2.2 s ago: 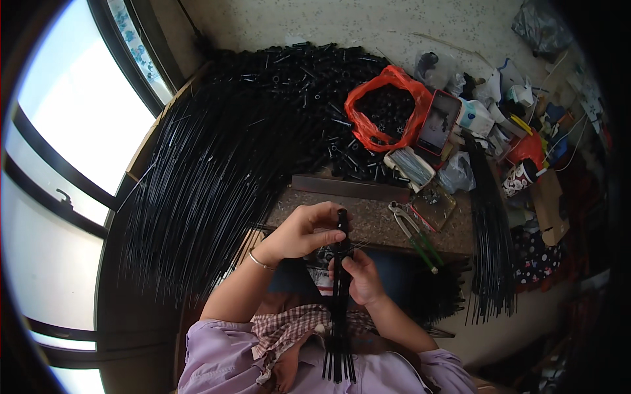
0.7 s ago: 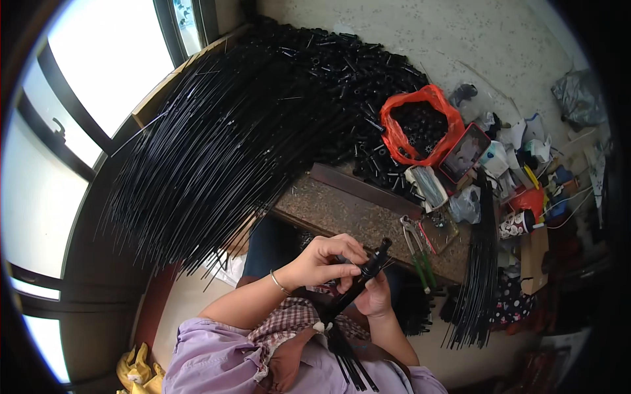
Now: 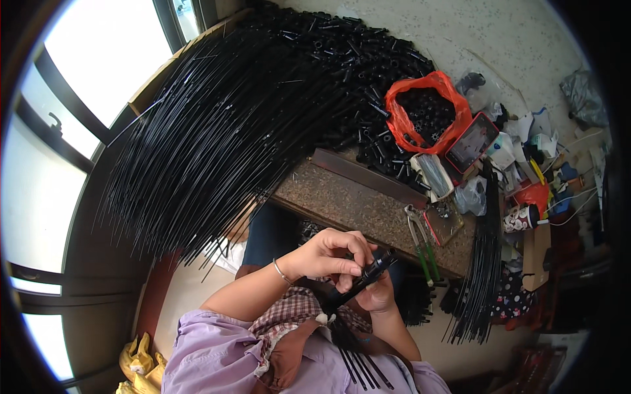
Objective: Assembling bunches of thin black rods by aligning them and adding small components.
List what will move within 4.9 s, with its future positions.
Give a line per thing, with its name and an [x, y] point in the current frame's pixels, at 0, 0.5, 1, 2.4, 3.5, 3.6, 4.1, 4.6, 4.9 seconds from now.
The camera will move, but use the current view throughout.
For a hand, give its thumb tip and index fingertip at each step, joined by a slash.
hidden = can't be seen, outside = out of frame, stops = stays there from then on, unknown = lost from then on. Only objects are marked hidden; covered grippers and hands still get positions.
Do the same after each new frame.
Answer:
bunch of thin black rods: [337, 303] [377, 261] [342, 269] [344, 246] [374, 237] [387, 236] [341, 212] [352, 223] [361, 220]
green-handled pliers: [422, 242] [422, 242] [422, 242] [422, 242] [406, 238] [403, 244] [403, 255] [411, 258] [377, 273]
left hand: [361, 275]/[359, 270] [362, 279]/[386, 213] [350, 285]/[355, 262] [353, 255]/[359, 231] [390, 259]/[401, 231] [401, 267]/[421, 207] [378, 280]/[360, 149] [394, 291]/[389, 198] [388, 303]/[398, 225]
right hand: [367, 286]/[358, 263] [387, 250]/[385, 241] [346, 279]/[352, 264] [352, 248]/[362, 247] [404, 270]/[411, 255] [401, 271]/[403, 256] [419, 304]/[431, 300] [423, 277]/[442, 260] [365, 333]/[358, 314]

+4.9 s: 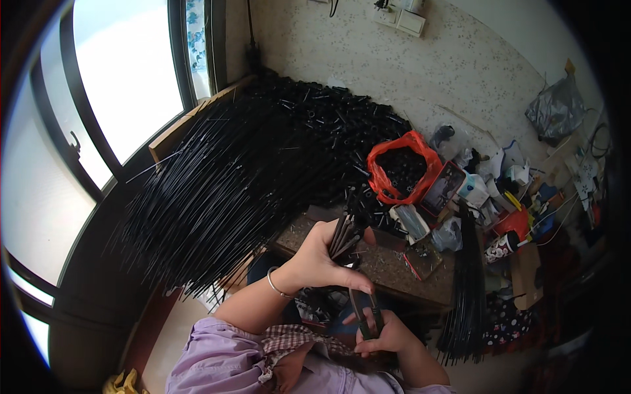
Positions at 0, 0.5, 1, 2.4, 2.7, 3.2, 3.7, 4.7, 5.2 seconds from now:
bunch of thin black rods: [343, 241] [351, 238] [346, 237] [317, 234] [324, 241] [322, 235] [340, 244] [354, 246] [343, 253]
green-handled pliers: [364, 300] [370, 298] [368, 305] [390, 274] [364, 304] [359, 301] [366, 310] [359, 300] [420, 239]
left hand: [366, 297]/[369, 245] [368, 294]/[367, 238] [368, 284]/[361, 245] [332, 266]/[330, 248] [338, 267]/[337, 248] [348, 248]/[345, 244] [361, 298]/[360, 239] [380, 275]/[372, 247] [373, 282]/[366, 245]
right hand: [357, 347]/[350, 332] [368, 318]/[373, 293] [372, 323]/[357, 295] [410, 300]/[413, 292] [389, 322]/[376, 330] [362, 337]/[351, 318] [371, 335]/[363, 321] [343, 326]/[337, 319] [422, 263]/[428, 254]

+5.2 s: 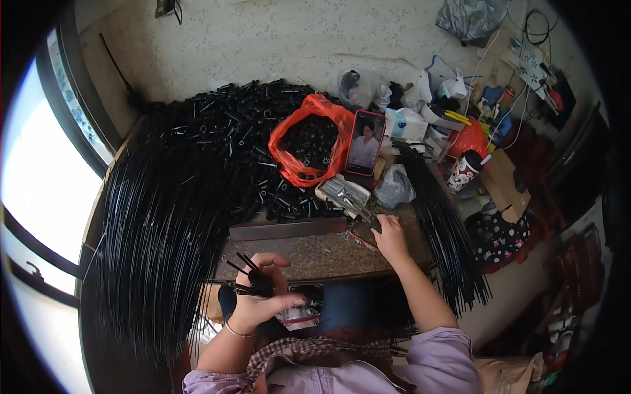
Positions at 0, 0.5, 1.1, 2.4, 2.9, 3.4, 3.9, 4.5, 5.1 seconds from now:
bunch of thin black rods: [256, 283] [270, 278] [299, 294] [240, 289] [255, 284] [240, 297] [218, 305] [307, 300] [311, 307]
green-handled pliers: [361, 210] [379, 198] [376, 248] [311, 323] [328, 307] [313, 315] [349, 257] stops
left hand: [303, 300]/[281, 262] [310, 295]/[294, 269] [338, 312]/[313, 260] [284, 313]/[265, 283] [287, 300]/[270, 278] [280, 307]/[258, 288] [248, 306]/[234, 303] [199, 289]/[214, 293] [319, 287]/[318, 279]
right hand: [378, 230]/[379, 219] [378, 220]/[382, 215] [317, 299]/[330, 281] [320, 343]/[303, 325] [333, 322]/[323, 297] [318, 336]/[307, 309] [353, 273]/[367, 258] [456, 279]/[436, 226] [335, 291]/[332, 278]

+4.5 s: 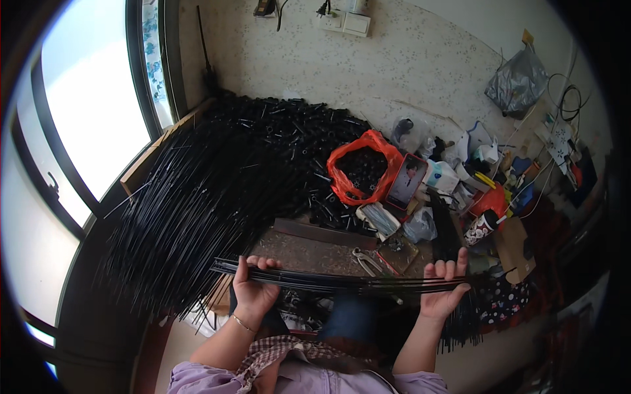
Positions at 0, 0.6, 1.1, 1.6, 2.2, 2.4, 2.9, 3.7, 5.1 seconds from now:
bunch of thin black rods: [345, 284] [343, 294] [358, 265] [360, 268] [307, 283] [300, 312] [330, 313] [384, 272] [323, 304]
small black plastic cap: hidden hidden hidden hidden [322, 259] [315, 286] [350, 288] [396, 252] [330, 276]
left hand: [239, 257]/[252, 264] [351, 280]/[349, 276] [365, 243]/[367, 231] [354, 178]/[355, 175] [314, 257]/[323, 251] [303, 282]/[313, 278] [333, 286]/[334, 273] [386, 256]/[383, 248] [327, 280]/[337, 266]
right hand: [465, 287]/[454, 247] [372, 278]/[371, 270] [388, 247]/[383, 245] [388, 244]/[388, 240] [333, 276]/[335, 268] [324, 291]/[331, 279] [351, 298]/[344, 282] [396, 259]/[395, 247] [328, 285]/[340, 261]

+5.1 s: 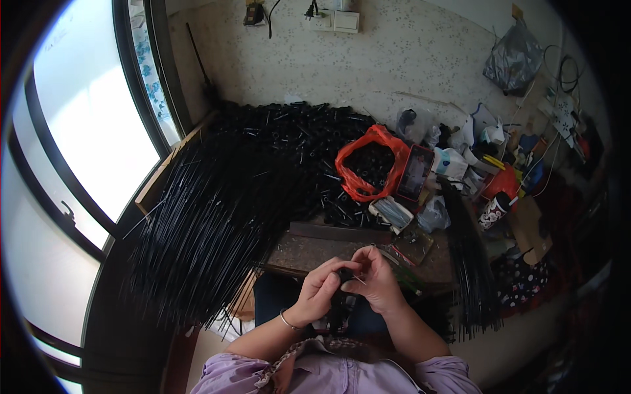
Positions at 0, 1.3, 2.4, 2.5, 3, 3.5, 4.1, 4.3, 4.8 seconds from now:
bunch of thin black rods: [340, 300] [327, 272] [321, 254] [313, 250] [318, 251] [330, 250] [347, 258] [340, 258] [335, 259]
green-handled pliers: [402, 273] [396, 268] [358, 294] [360, 286] [380, 268] [387, 268] [368, 299] [359, 297] [397, 245]
small black plastic cap: [345, 274] [328, 268] [321, 250] [312, 246] [317, 247] [329, 247] [347, 254] [338, 255] [334, 258]
left hand: [342, 278]/[351, 263] [345, 277]/[341, 278] [332, 244]/[342, 221] [333, 244]/[337, 222] [359, 272]/[343, 227] [366, 278]/[355, 234] [374, 261]/[365, 245] [371, 260]/[362, 241] [364, 267]/[357, 244]
right hand: [344, 283]/[354, 258] [396, 299]/[399, 276] [369, 320]/[362, 305] [372, 305]/[371, 279] [376, 306]/[373, 294] [374, 293]/[380, 277] [362, 323]/[355, 321] [355, 316]/[353, 316] [414, 246]/[412, 238]

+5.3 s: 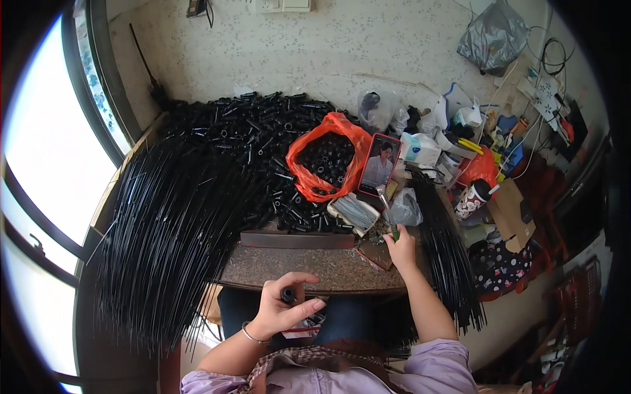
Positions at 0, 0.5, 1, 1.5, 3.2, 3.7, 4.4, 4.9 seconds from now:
bunch of thin black rods: [288, 296] [304, 309] [304, 315] [296, 314] [247, 294] [190, 311] hidden hidden
green-handled pliers: [388, 214] [392, 235] [388, 270] [384, 292] [328, 265] [332, 271] [340, 272] [340, 272]
small black plastic cap: [288, 294] [305, 306] [303, 311] [294, 311] [246, 292] [189, 308] hidden hidden
left hand: [322, 303]/[316, 280] [337, 318]/[328, 280] [341, 327]/[315, 271] [328, 330]/[309, 269] [275, 294]/[273, 269] [201, 309]/[219, 272] unknown
right hand: [386, 235]/[392, 231] [357, 263]/[362, 254] [323, 313]/[335, 299] [310, 312]/[332, 299] [333, 294]/[336, 278] [331, 302]/[341, 275] [453, 254]/[460, 243] [369, 240]/[384, 224]

